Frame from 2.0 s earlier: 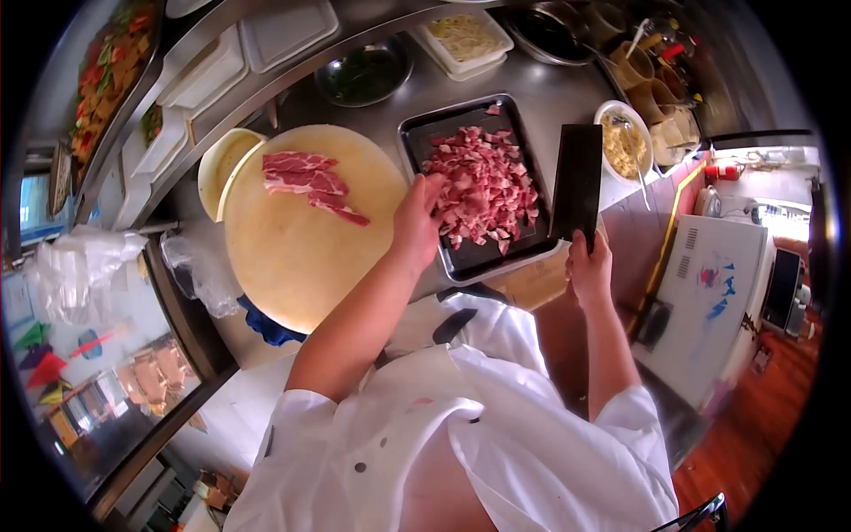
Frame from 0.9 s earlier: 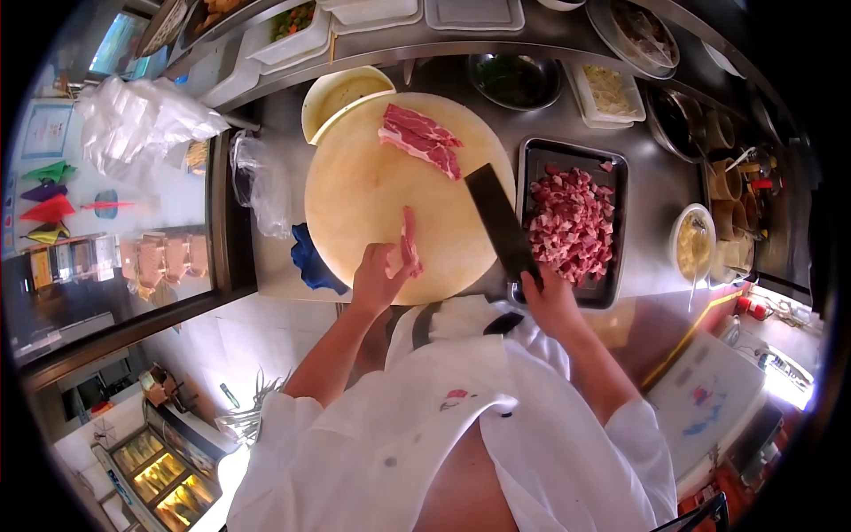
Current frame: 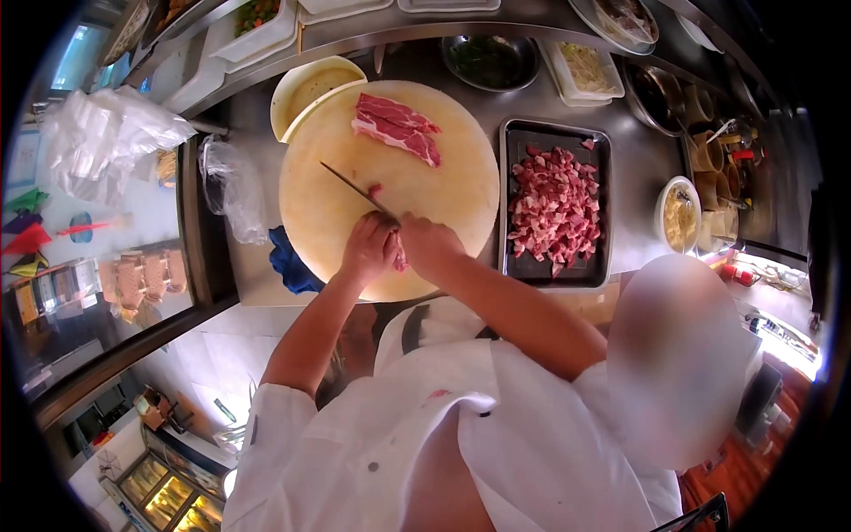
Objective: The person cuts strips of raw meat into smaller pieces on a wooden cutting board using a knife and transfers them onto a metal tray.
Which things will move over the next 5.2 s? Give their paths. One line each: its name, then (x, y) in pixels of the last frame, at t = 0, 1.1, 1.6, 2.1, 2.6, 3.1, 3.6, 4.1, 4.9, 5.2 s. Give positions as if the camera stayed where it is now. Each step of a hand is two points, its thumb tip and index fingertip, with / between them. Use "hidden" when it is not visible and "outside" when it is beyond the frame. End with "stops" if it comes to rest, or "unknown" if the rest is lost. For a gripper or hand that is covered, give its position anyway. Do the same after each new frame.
cleaver: (364, 196) (354, 187) (394, 242) (371, 227) (385, 248) (373, 237) (394, 262) (385, 244) (378, 192) (429, 211)
thin raw meat strip: (396, 242) (396, 245) (394, 246) (395, 251) (395, 255) (392, 257) (391, 257) (395, 259) (389, 263) hidden
left hand: (394, 236)/(396, 225) (392, 253)/(388, 239) (398, 252)/(399, 243) (405, 272)/(404, 259) (400, 269)/(400, 258) (388, 272)/(394, 260) (393, 269)/(397, 257) (390, 268)/(394, 262) (396, 274)/(378, 262) (388, 244)/(371, 222)
right hand: (409, 240)/(414, 230) (408, 230)/(410, 218) (450, 282)/(451, 274) (434, 262)/(431, 248) (445, 284)/(441, 272) (430, 267)/(432, 259) (453, 304)/(450, 292) (426, 283)/(434, 278) (421, 227)/(426, 218) (469, 253)/(473, 241)

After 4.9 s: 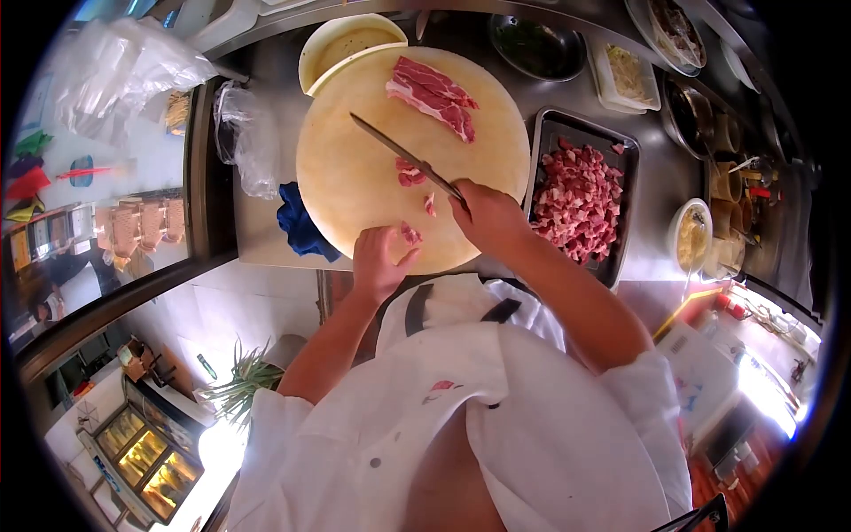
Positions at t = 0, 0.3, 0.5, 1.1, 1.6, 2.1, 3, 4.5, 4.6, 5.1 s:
cleaver: (411, 158) (460, 186) (492, 187) (604, 203) (634, 188) (585, 201) (519, 215) (527, 223) (507, 222) (389, 228)
wide fatty raw meat strip: (431, 106) (431, 106) (431, 106) (431, 106) (431, 106) (430, 106) (399, 206) (402, 189) (399, 189) (394, 189)
left hand: (412, 247)/(396, 232) (411, 214)/(395, 189) (424, 202)/(404, 161) (529, 215)/(530, 201) (419, 187)/(417, 178) (407, 92)/(398, 87) (397, 272)/(404, 258) (376, 241)/(386, 224) (380, 244)/(386, 222) (385, 239)/(382, 226)
right hand: (452, 202)/(457, 193) (496, 236)/(501, 224) (520, 242)/(526, 228) (601, 252)/(600, 260) (627, 220)/(623, 225) (587, 253)/(582, 265) (536, 261)/(537, 262) (556, 265)/(558, 262) (542, 265)/(548, 260) (444, 238)/(451, 231)

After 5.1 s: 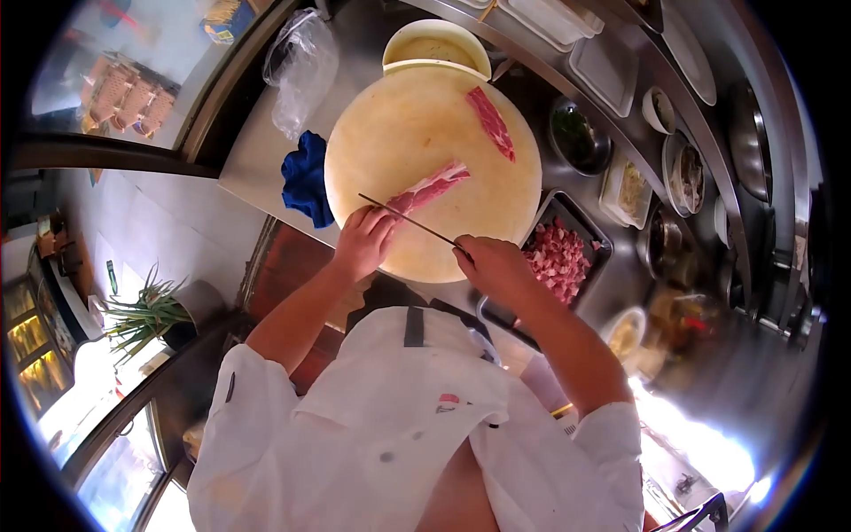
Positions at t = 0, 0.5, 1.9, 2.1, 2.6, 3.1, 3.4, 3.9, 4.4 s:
cleaver: (412, 222) (375, 197) (411, 224) (379, 203) (407, 207) (448, 224) (436, 237) (395, 236) (357, 148)
short raw meat piece: hidden hidden hidden hidden (370, 230) (388, 223) (391, 226) (392, 222) hidden
left hand: (390, 231)/(396, 218) (389, 233)/(403, 219) (384, 234)/(390, 223) (389, 237)/(394, 224) (386, 246)/(374, 234) (393, 243)/(395, 229) (371, 259)/(378, 243) (383, 248)/(392, 236) (384, 244)/(384, 240)
right hand: (460, 253)/(464, 250) (424, 229)/(430, 226) (454, 261)/(459, 256) (421, 236)/(429, 235) (439, 237)/(448, 239) (470, 269)/(474, 268) (464, 282)/(468, 278) (424, 286)/(431, 283) (381, 195)/(386, 193)

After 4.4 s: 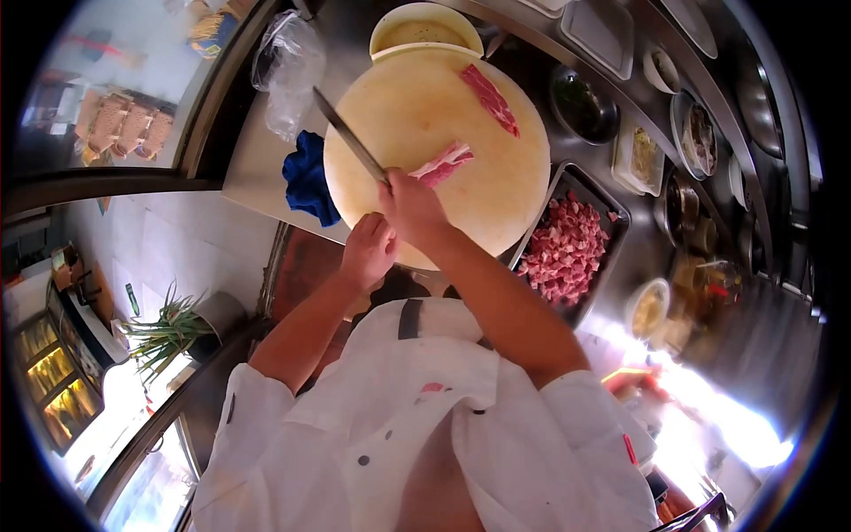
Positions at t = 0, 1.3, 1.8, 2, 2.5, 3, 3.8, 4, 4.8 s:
cleaver: (352, 141) (631, 305) (578, 270) (548, 256) (495, 208) (480, 205) (491, 221) (502, 208) (470, 200)
wide fatty raw meat strip: (439, 168) (455, 170) (440, 171) (451, 188) (458, 186) (460, 183) (450, 184) stops
left hand: (393, 236)/(391, 232) (460, 197)/(462, 181) (435, 186)/(422, 178) (442, 195)/(432, 191) (454, 200)/(461, 192) (452, 196)/(475, 183) (453, 193)/(458, 186) (454, 195)/(456, 186) (452, 197)/(463, 181)
right hand: (382, 186)/(388, 183) (621, 337)/(615, 342) (573, 305)/(569, 313) (546, 295)/(542, 304) (516, 258)/(521, 261) (505, 258)/(513, 259) (515, 266)/(517, 264) (519, 249)/(524, 247) (501, 251)/(509, 254)

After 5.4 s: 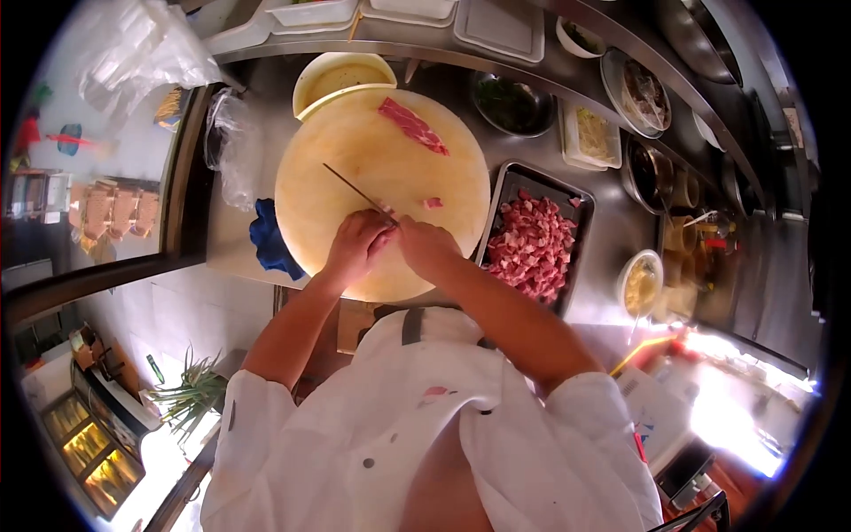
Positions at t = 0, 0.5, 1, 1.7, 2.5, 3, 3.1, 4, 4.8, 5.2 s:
cleaver: (363, 196) (388, 233) (354, 191) (371, 231) (403, 215) (402, 239) (405, 230) (382, 237) (399, 252) (407, 250)
wide fatty raw meat strip: (383, 233) (380, 231) (377, 245) (375, 241) (368, 248) (333, 239) (364, 253) stops
left hand: (386, 236)/(388, 225) (383, 240)/(386, 225) (381, 239)/(383, 232) (379, 242)/(381, 235) (382, 251)/(365, 252) (344, 239)/(334, 231) (366, 264)/(366, 249) (360, 258)/(358, 248) (357, 252)/(352, 242) (355, 263)/(358, 253)
right hand: (406, 240)/(411, 234) (432, 271)/(439, 270) (390, 230)/(396, 223) (416, 272)/(422, 268) (431, 255)/(440, 255) (429, 273)/(437, 275) (433, 267)/(441, 268) (417, 266)/(425, 265) (439, 273)/(446, 272) (446, 272)/(454, 273)

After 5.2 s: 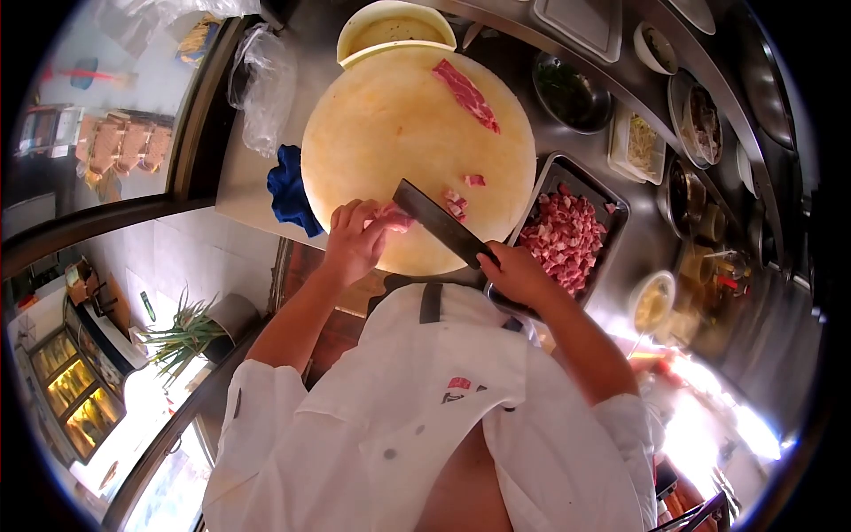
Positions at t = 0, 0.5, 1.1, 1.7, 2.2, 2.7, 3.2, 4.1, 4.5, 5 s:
cleaver: (443, 226) (443, 228) (441, 234) (434, 226) (419, 226) (425, 234) (454, 190) (370, 206) (415, 222) (469, 211)
left hand: (384, 231)/(391, 222) (394, 232)/(406, 220) (387, 234)/(405, 229) (386, 231)/(400, 230) (388, 231)/(401, 229) (376, 238)/(386, 230) (378, 218)/(375, 207) stops
right hand: (480, 258)/(487, 259) (479, 261)/(487, 262) (482, 264)/(489, 265) (472, 250)/(482, 252) (456, 260)/(464, 257) (460, 266)/(468, 267) (480, 236)/(488, 236) (426, 240)/(431, 235) (473, 251)/(475, 246) (501, 255)/(505, 252)

